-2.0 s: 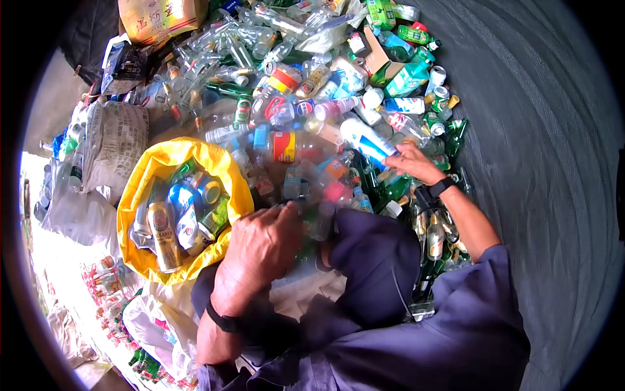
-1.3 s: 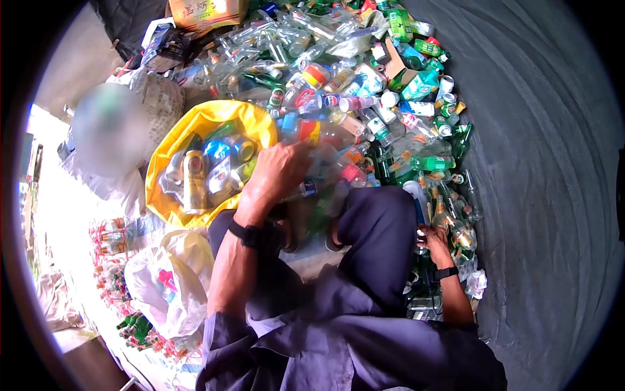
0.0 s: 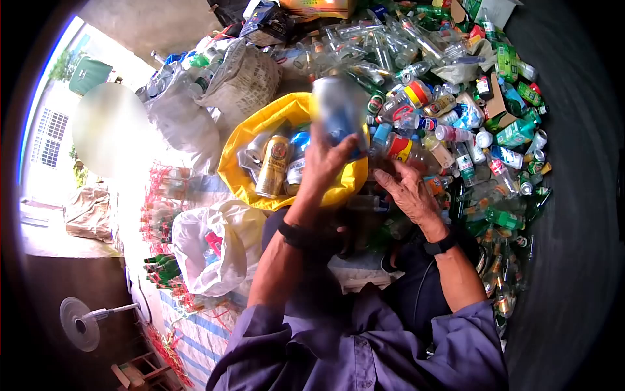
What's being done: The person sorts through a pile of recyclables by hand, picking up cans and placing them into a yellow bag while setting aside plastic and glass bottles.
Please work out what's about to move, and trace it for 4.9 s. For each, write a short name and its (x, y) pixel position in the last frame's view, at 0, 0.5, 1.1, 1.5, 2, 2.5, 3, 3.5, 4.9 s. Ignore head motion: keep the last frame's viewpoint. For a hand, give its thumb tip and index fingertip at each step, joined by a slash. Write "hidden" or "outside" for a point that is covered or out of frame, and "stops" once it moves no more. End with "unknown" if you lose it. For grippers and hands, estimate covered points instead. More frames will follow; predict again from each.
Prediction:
blue and white can: (339, 115) (319, 135) (324, 132) (303, 130) (294, 127) (314, 137) (305, 126) stops
left hand: (354, 136)/(335, 116) (339, 150)/(311, 122) (343, 154)/(324, 127) (327, 144)/(313, 119) (320, 134)/(310, 115) (333, 124)/(327, 114) (368, 119)/(367, 111) (391, 133)/(391, 123) (402, 191)/(407, 168)
right hand: (376, 171)/(378, 164) (362, 162)/(373, 153) (359, 145)/(365, 148) (347, 153)/(351, 154) (346, 159)/(347, 159) (351, 161)/(354, 159) (381, 137)/(388, 131) (386, 137)/(386, 136) (446, 132)/(443, 141)

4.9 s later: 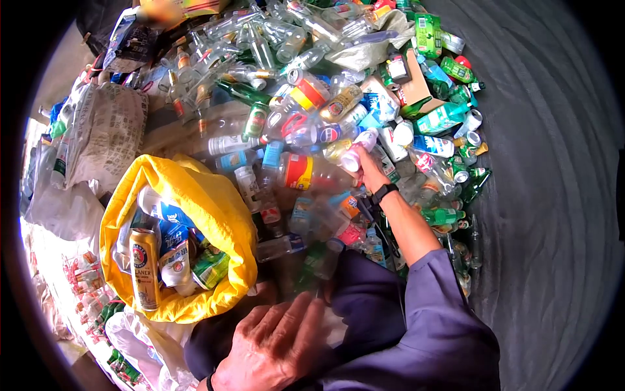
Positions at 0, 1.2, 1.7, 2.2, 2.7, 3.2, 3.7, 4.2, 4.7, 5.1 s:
blue and white can: (433, 146) (431, 146) (427, 152) (395, 187) (346, 286) (344, 312) (182, 249) (189, 258) (175, 236) (179, 233)
yellow bag: (178, 239) (178, 239) (178, 239) (178, 239) (178, 239) (178, 239) (178, 239) (178, 239) (163, 232) (165, 228)
left hand: (319, 334)/(316, 305) (310, 310)/(308, 277) (316, 309)/(321, 282) (327, 314)/(329, 286) (340, 323)/(321, 281) (337, 334)/(312, 309) (208, 287)/(158, 257) (236, 299)/(185, 256) (224, 281)/(182, 239) (224, 274)/(193, 235)
right hand: (356, 142)/(353, 153) (439, 147)/(449, 149) (430, 155)/(443, 162) (428, 182)/(424, 185) (371, 293)/(378, 253) (362, 324)/(363, 296) (326, 322)/(336, 286) (254, 274)/(258, 250) (235, 266)/(238, 256) (242, 265)/(245, 259)

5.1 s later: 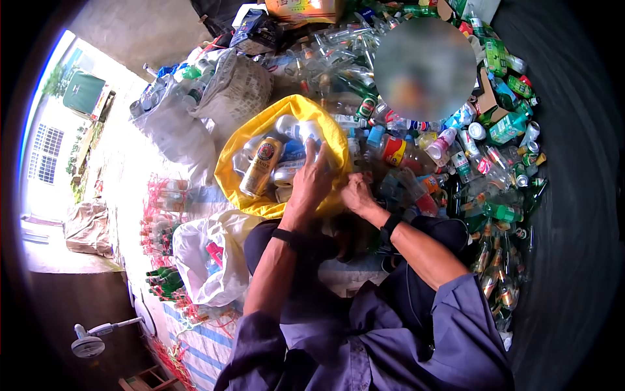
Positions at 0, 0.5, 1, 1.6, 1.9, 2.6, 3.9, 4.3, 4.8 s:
left hand: (335, 172)/(324, 140) (341, 170)/(329, 141) (345, 159)/(340, 143) (401, 172)/(398, 164) (402, 173)/(400, 165) (399, 175)/(396, 165) (412, 190)/(414, 175) (411, 196)/(415, 178) (406, 188)/(410, 175)
right hand: (341, 189)/(344, 187) (340, 186)/(341, 188) (348, 171)/(362, 160) (509, 173)/(498, 179) (478, 250)/(483, 249) (450, 271)/(460, 261) (474, 229)/(477, 231) (509, 189)/(516, 190) (517, 177)/(529, 175)

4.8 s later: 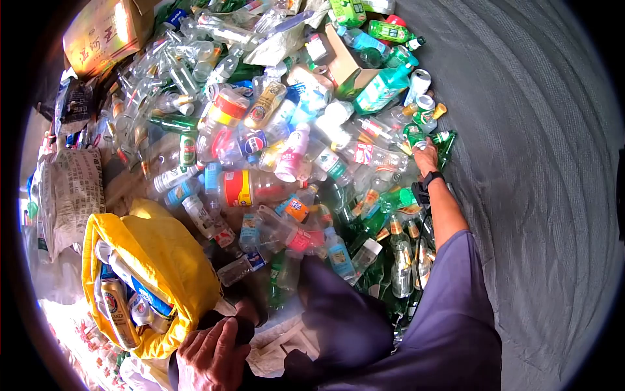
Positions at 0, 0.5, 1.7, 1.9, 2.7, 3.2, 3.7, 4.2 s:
green can: (416, 137) (416, 138) (286, 316) (257, 368) (235, 356) (120, 353) (143, 340) (149, 348)
left hand: (241, 347)/(236, 326) (245, 347)/(227, 320) (261, 370)/(232, 342) outside/(229, 355) (242, 384)/(207, 350) (142, 386)/(109, 354) (154, 356)/(125, 347) (158, 367)/(136, 362)
right hand: (413, 144)/(427, 135) (409, 142)/(427, 142) (322, 326)/(295, 290) (289, 378)/(246, 351) (248, 381)/(213, 352) (219, 343)/(212, 310) (223, 337)/(223, 317) (223, 331)/(221, 310)

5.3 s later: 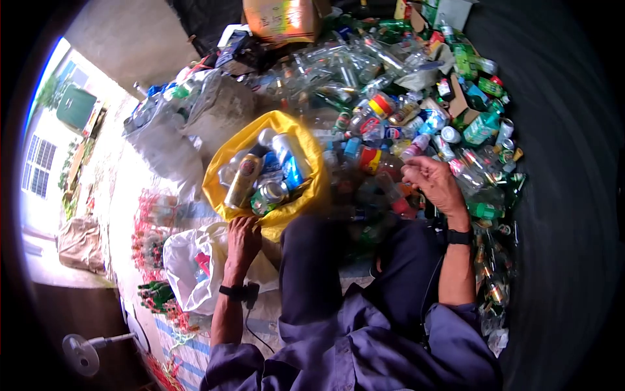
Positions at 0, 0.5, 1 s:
yellow bag: (266, 174) (279, 173) (279, 173)
left hand: (258, 225)/(256, 217) (295, 201)/(295, 198) (402, 211)/(405, 202)
right hand: (407, 170)/(405, 163) (445, 234)/(449, 239) (454, 230)/(459, 227)

